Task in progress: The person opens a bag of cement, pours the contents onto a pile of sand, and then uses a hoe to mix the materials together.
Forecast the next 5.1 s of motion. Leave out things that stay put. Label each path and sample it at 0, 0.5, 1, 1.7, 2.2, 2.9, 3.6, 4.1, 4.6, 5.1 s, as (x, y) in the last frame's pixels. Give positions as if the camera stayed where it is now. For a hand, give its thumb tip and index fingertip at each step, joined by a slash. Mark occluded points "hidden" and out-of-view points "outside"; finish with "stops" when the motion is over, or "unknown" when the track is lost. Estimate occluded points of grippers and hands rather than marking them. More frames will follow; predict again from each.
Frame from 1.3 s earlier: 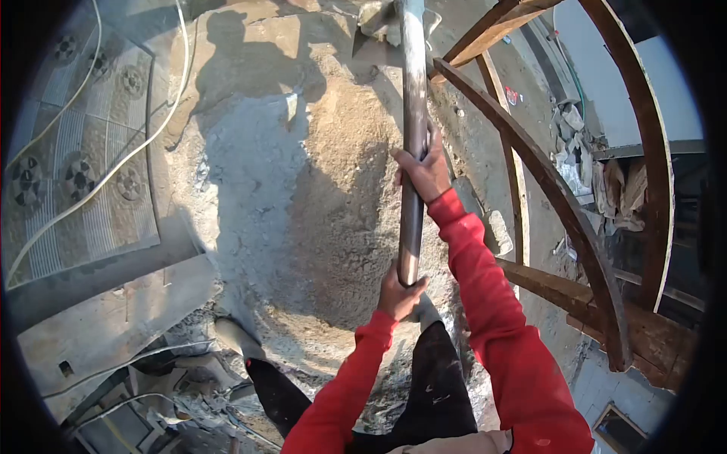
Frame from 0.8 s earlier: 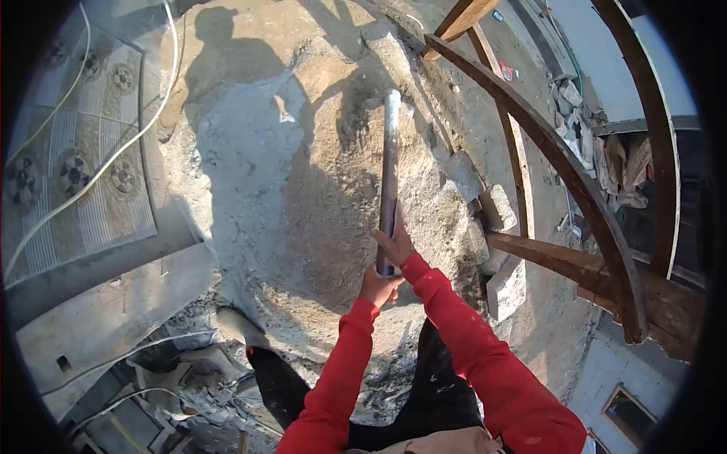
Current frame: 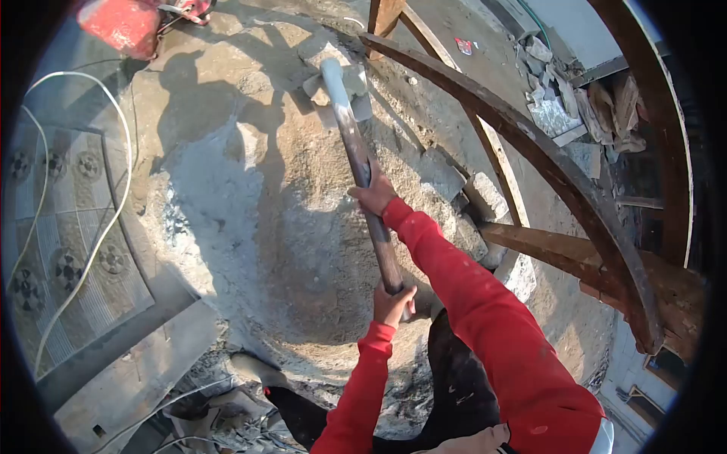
wooden-handled hoe: (357, 159) (383, 193) (339, 316) (441, 203) (438, 273) (373, 371) (395, 300) (388, 307) (386, 314) (395, 300)
left hand: (414, 284)/(404, 281) (420, 289)/(418, 294) (356, 452)/(350, 450) (423, 309)/(408, 297) (393, 369)/(383, 351) outside (406, 390)/(393, 392) (400, 383)/(386, 384) (402, 383)/(389, 383) (414, 391)/(396, 382)
right hand: (351, 189)/(371, 156) (377, 224)/(401, 188) (327, 321)/(339, 312) (426, 203)/(427, 207) (420, 267)/(421, 273) (333, 417)/(340, 416) (377, 328)/(397, 308) (380, 322)/(397, 305) (381, 324)/(386, 322) (380, 296)/(399, 276)

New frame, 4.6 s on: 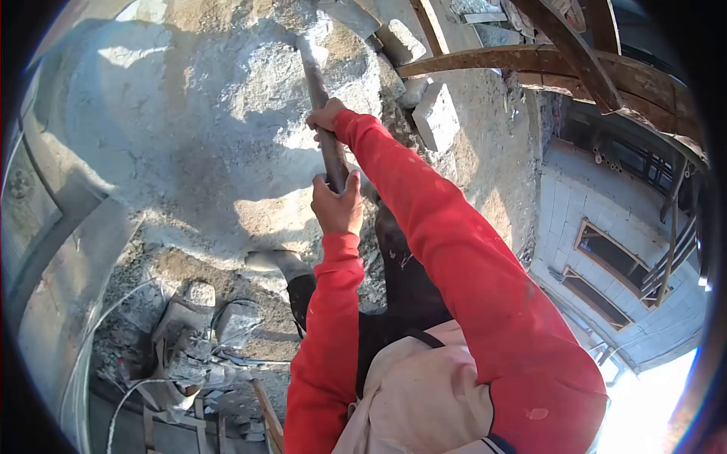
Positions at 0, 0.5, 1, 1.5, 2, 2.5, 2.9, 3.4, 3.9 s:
wooden-handled hoe: (319, 100) (324, 99) (344, 166) (399, 87) (355, 170) (350, 140) (297, 211) (258, 220) (265, 265)
left hand: (356, 171)/(338, 182) (370, 186)/(345, 184) (373, 271)/(361, 269) (408, 212)/(395, 208) (395, 270)/(389, 265) (389, 261)/(373, 256) (381, 277)/(368, 273) (358, 280)/(342, 278) (353, 308)/(343, 306)
right hand: (312, 125)/(317, 124) (303, 114)/(321, 94) (332, 179)/(341, 170) (384, 115)/(393, 105) (346, 181)/(358, 164) (324, 210)/(335, 190) (287, 221)/(292, 211) (259, 269)/(263, 261) (262, 269)/(264, 262)

